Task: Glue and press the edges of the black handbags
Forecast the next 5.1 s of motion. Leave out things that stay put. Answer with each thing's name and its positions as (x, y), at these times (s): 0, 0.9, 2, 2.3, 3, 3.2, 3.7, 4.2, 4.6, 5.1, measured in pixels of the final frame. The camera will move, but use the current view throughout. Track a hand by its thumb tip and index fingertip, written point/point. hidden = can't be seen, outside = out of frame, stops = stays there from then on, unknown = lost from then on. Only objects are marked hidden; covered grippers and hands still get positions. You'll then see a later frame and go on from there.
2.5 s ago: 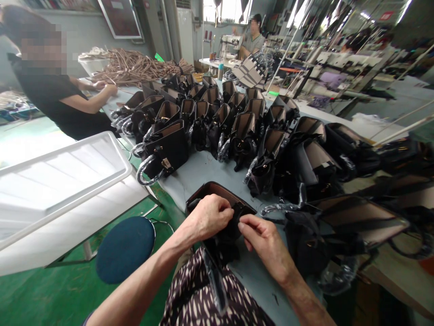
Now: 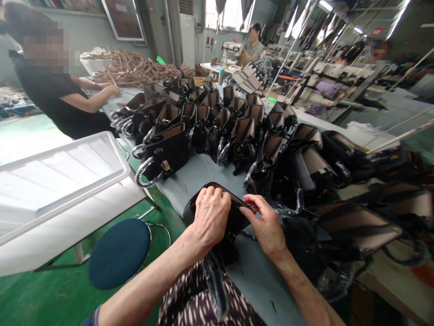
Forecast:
black handbag with tan interior: (220, 228) (222, 225) (220, 227) (220, 226) (220, 226) (221, 225) (223, 226) (223, 227) (237, 246) (264, 275)
left hand: (224, 204)/(224, 207) (229, 195)/(225, 199) (228, 198)/(225, 202) (228, 197)/(224, 202) (228, 194)/(224, 200) (229, 194)/(225, 200) (229, 192)/(225, 200) (228, 194)/(226, 200) (227, 207)/(232, 199) (221, 205)/(236, 193)
right hand: (243, 206)/(242, 199) (243, 202)/(239, 203) (240, 204)/(235, 204) (240, 201)/(236, 204) (241, 200)/(240, 203) (241, 198)/(238, 197) (243, 202)/(240, 195) (239, 200)/(235, 205) (257, 218)/(255, 228) (287, 236)/(288, 249)

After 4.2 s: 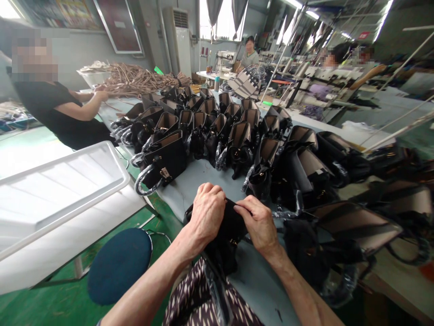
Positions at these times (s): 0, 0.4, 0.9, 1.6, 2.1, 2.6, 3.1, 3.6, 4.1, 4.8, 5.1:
black handbag with tan interior: (222, 234) (237, 252) (265, 281) (246, 287) (255, 279) (243, 276) (255, 273) (256, 277) (253, 270) (253, 266) (257, 270)
left hand: (227, 199)/(225, 206) (226, 213)/(230, 204) (219, 210)/(234, 198) (230, 256)/(226, 250) outside/(251, 297) (230, 248)/(233, 235) (236, 280)/(243, 274) (233, 247)/(240, 231) (236, 236)/(239, 234) (247, 218)/(243, 221) (243, 218)/(243, 220)
right hand: (238, 205)/(234, 210) (256, 222)/(254, 232) (285, 239)/(288, 253) (270, 249)/(272, 263) (276, 240)/(274, 249) (267, 248)/(265, 256) (277, 243)/(273, 251) (279, 242)/(274, 255) (279, 244)/(274, 253) (277, 243)/(274, 251) (279, 239)/(279, 249)

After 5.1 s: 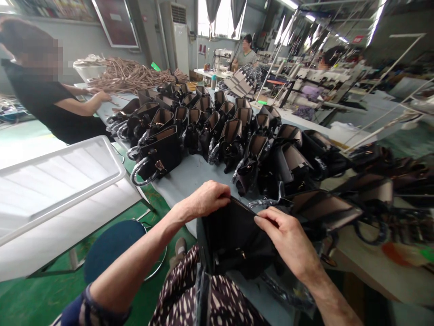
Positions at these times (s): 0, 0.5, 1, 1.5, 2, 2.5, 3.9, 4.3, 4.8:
black handbag with tan interior: (236, 243) (230, 259) (229, 259) (230, 256) (228, 249) (227, 254) (218, 262) stops
left hand: (228, 201)/(228, 204) (218, 214)/(216, 216) (217, 215)/(216, 217) (218, 214)/(219, 217) (220, 216)/(221, 219) (221, 217)/(221, 221) (190, 238)/(184, 198) (182, 228)/(197, 216) (191, 220)/(196, 217)
right hand: (256, 217)/(256, 226) (244, 222)/(247, 231) (244, 224)/(246, 232) (245, 224)/(248, 231) (240, 225)/(241, 227) (234, 222)/(236, 227) (218, 218)/(226, 230) (223, 215)/(232, 228) (223, 219)/(229, 232)

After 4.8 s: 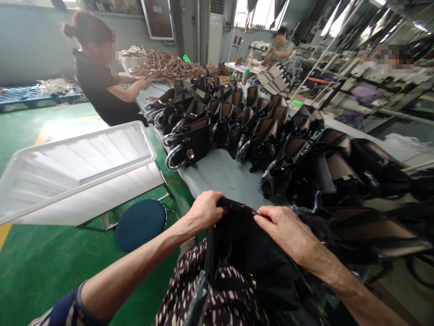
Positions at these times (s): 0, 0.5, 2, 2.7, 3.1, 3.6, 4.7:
black handbag with tan interior: (248, 255) (244, 243) (252, 240) (251, 237) (251, 237) (247, 238) (242, 230)
left hand: (223, 210)/(226, 208) (223, 208)/(230, 205) (240, 206)/(236, 210) (239, 203)/(237, 210) (237, 202)/(235, 208) (237, 201)/(239, 200) (218, 220)/(221, 210)
right hand: (257, 216)/(264, 230) (258, 211)/(257, 217) (256, 206)/(251, 211) (252, 203)/(248, 204) (251, 204)/(251, 208) (245, 202)/(242, 205) (268, 196)/(269, 207)

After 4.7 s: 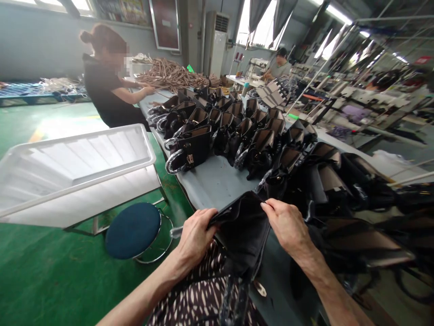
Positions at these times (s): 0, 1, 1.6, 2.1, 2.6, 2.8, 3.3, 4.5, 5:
black handbag with tan interior: (239, 235) (238, 249) (235, 248) (231, 250) (231, 247) (231, 247) (231, 248) (233, 247) (234, 246)
left hand: (216, 224)/(219, 214) (220, 234)/(223, 230) (225, 236)/(222, 238) (226, 237)/(224, 238) (223, 234)/(222, 233) (223, 234)/(222, 234) (223, 238)/(224, 237) (222, 235)/(226, 236) (224, 236)/(228, 237)
right hand: (264, 203)/(265, 214) (251, 226)/(244, 220) (248, 226)/(242, 225) (237, 223)/(234, 229) (238, 232)/(233, 236) (237, 230)/(235, 230) (236, 227)/(236, 240) (260, 231)/(252, 236) (255, 239)/(238, 239)

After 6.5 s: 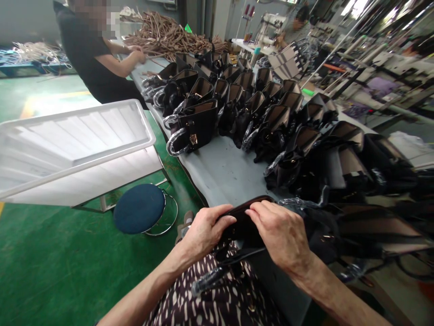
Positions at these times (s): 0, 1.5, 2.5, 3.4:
black handbag with tan interior: (243, 232) (245, 233) (247, 234) (256, 242)
left hand: (235, 217)/(241, 217) (233, 210)/(238, 214) (247, 203)/(243, 212) unknown
right hand: (250, 210)/(252, 217) (253, 201)/(250, 197) (271, 249)/(254, 231) (299, 219)/(290, 224)

